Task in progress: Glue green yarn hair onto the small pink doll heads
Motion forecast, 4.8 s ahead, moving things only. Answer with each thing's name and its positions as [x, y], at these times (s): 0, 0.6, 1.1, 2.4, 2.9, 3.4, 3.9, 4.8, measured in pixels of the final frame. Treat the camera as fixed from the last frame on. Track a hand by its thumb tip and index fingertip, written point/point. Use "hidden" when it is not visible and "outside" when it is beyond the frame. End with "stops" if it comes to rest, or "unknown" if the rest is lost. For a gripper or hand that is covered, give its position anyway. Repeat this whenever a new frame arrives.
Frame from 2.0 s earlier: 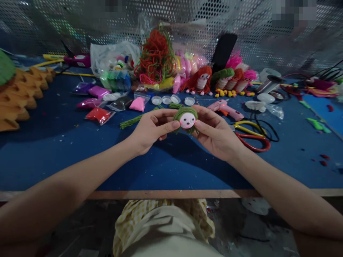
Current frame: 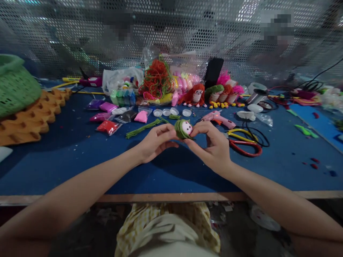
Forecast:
pink doll head with green yarn hair: [185, 128] [181, 130] [182, 124] [176, 122] [176, 123] [178, 122] [180, 122] [181, 123]
pink hot glue gun: [216, 117] [216, 117] [216, 117] [215, 116] [216, 111] [215, 103] [236, 111] [231, 113]
left hand: [178, 130]/[174, 134] [173, 127]/[179, 127] [173, 126]/[178, 124] [167, 123]/[172, 123] [168, 123]/[173, 123] [169, 123]/[173, 123] [172, 123]/[175, 124] [173, 125]/[177, 124]
right hand: [186, 139]/[191, 138] [187, 141]/[186, 142] [181, 143]/[191, 130] [217, 121]/[220, 125] [218, 116]/[221, 111] [220, 108]/[218, 100] [213, 121]/[234, 101] [216, 121]/[222, 106]

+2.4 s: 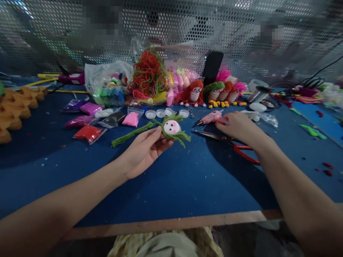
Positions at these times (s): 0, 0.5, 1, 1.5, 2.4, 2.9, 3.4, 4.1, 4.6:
pink doll head with green yarn hair: [171, 127] [172, 128] [174, 128] [176, 127] [178, 129] [178, 129] [176, 128] [178, 129] [180, 132]
pink hot glue gun: [216, 117] [217, 112] [217, 103] [244, 115] [238, 116] [241, 115] [232, 118] [214, 122] [214, 122]
left hand: [162, 129]/[167, 128] [162, 128]/[168, 129] [164, 128]/[168, 129] [167, 129]/[170, 130] [168, 131]/[173, 130] [168, 131]/[173, 131] [167, 129]/[172, 130] [170, 133]/[173, 132] [172, 133]/[174, 133]
right hand: [218, 124]/[222, 128] [219, 118]/[223, 112] [222, 109]/[220, 99] [216, 125]/[244, 102] [219, 125]/[228, 108] [220, 124]/[232, 106] unknown

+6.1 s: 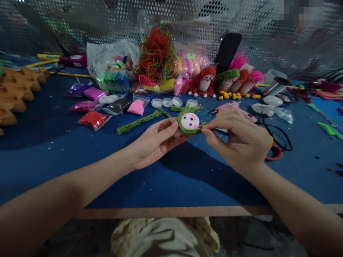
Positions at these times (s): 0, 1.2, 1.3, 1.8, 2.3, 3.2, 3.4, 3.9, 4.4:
pink doll head with green yarn hair: [190, 121] [187, 150] [187, 152] [193, 129] [195, 129] [195, 126] [194, 126] [194, 125] [191, 130]
left hand: [178, 122]/[184, 121] [187, 135]/[189, 147] [187, 135]/[189, 146] [185, 125]/[188, 122] [188, 132]/[188, 124] [189, 134]/[186, 121] [189, 135]/[186, 120] [189, 135]/[186, 119] [180, 119]/[185, 126]
right hand: [204, 129]/[201, 132] [189, 137]/[189, 151] [190, 139]/[190, 151] [198, 126]/[195, 131] [197, 127]/[191, 130] [198, 125]/[194, 128] [198, 127]/[195, 129] [197, 125]/[194, 127] [194, 129]/[193, 132]

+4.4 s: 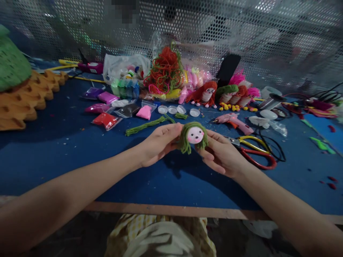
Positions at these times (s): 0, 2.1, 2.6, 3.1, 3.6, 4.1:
pink doll head with green yarn hair: [195, 135] [181, 137] [182, 137] [185, 141] stops
pink hot glue gun: [232, 121] [230, 118] [239, 101] [244, 118] [239, 118] [237, 119]
left hand: [187, 124]/[190, 131] [175, 130]/[184, 132] [175, 129]/[184, 131] [178, 130]/[187, 132] [181, 133]/[187, 133] [180, 132]/[187, 134]
right hand: [198, 134]/[196, 137] [230, 122]/[238, 126] [242, 108]/[245, 99] [222, 127]/[242, 106] [226, 126]/[235, 113] [230, 126]/[236, 119]

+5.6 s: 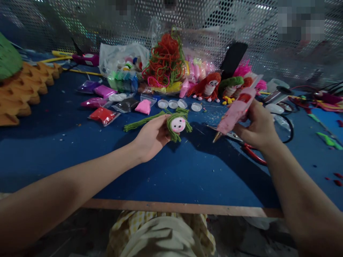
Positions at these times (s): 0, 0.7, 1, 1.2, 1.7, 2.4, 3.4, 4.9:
pink doll head with green yarn hair: [178, 125] [185, 135] [188, 142] [188, 140] [187, 137] [189, 144] stops
pink hot glue gun: [237, 109] [237, 116] stops
left hand: [170, 115]/[174, 116] [182, 120]/[179, 130] [187, 124]/[185, 133] [186, 125]/[185, 134] [185, 124]/[185, 128] [191, 129]/[186, 137] [189, 128]/[186, 133] [191, 128]/[187, 134]
right hand: [228, 121]/[233, 113] [232, 110]/[230, 109] [204, 138]/[193, 125] [203, 137]/[193, 132] [203, 137]/[197, 137] [203, 139]/[202, 141] [207, 146]/[196, 141] [208, 133]/[204, 135]

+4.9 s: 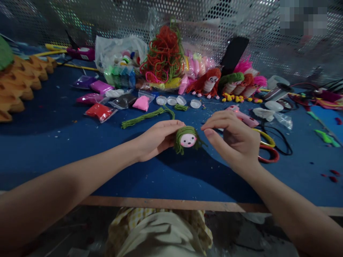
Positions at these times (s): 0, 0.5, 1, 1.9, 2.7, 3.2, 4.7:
pink doll head with green yarn hair: [188, 139] [188, 148] [190, 147] [185, 145] [184, 134] [186, 136] [184, 139]
left hand: [189, 125]/[186, 131] [195, 133]/[189, 139] [199, 144]/[188, 143] [195, 138]/[188, 139] [190, 123]/[184, 128] [193, 126]/[183, 132] [185, 115]/[188, 128]
right hand: [207, 130]/[202, 132] [194, 143]/[193, 132] [194, 137]/[193, 131] [191, 139]/[189, 133] [226, 124]/[221, 143] [207, 140]/[198, 134] [209, 124]/[203, 125]

